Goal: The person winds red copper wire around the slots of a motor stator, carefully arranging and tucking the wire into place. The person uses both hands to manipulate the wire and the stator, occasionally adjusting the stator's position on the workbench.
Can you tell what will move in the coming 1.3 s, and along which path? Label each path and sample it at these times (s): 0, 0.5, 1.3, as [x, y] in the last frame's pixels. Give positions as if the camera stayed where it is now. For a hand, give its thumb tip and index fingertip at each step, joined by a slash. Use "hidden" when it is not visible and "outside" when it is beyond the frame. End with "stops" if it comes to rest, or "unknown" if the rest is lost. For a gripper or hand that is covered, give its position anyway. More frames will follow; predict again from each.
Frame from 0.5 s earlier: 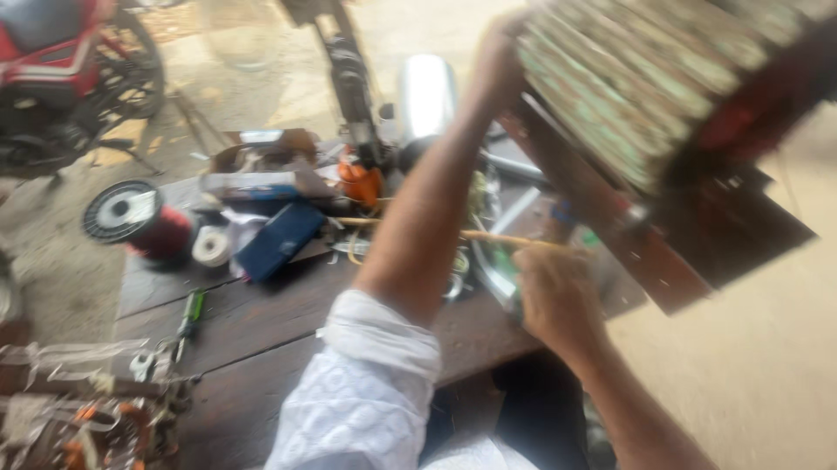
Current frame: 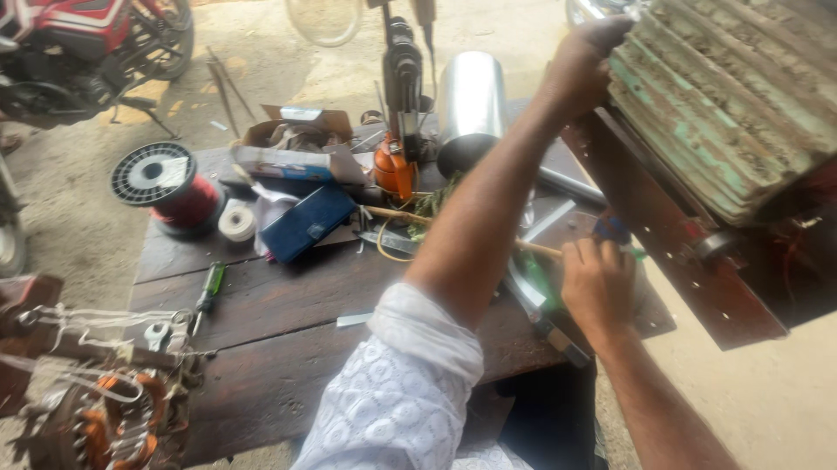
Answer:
thin bamboo stick: [521, 245] [512, 247] [623, 355]
left hand: [623, 51]/[637, 15] [603, 52]/[607, 48] [610, 52]/[614, 47]
right hand: [571, 258]/[570, 254] [603, 286]/[619, 284] [590, 347]/[595, 317]

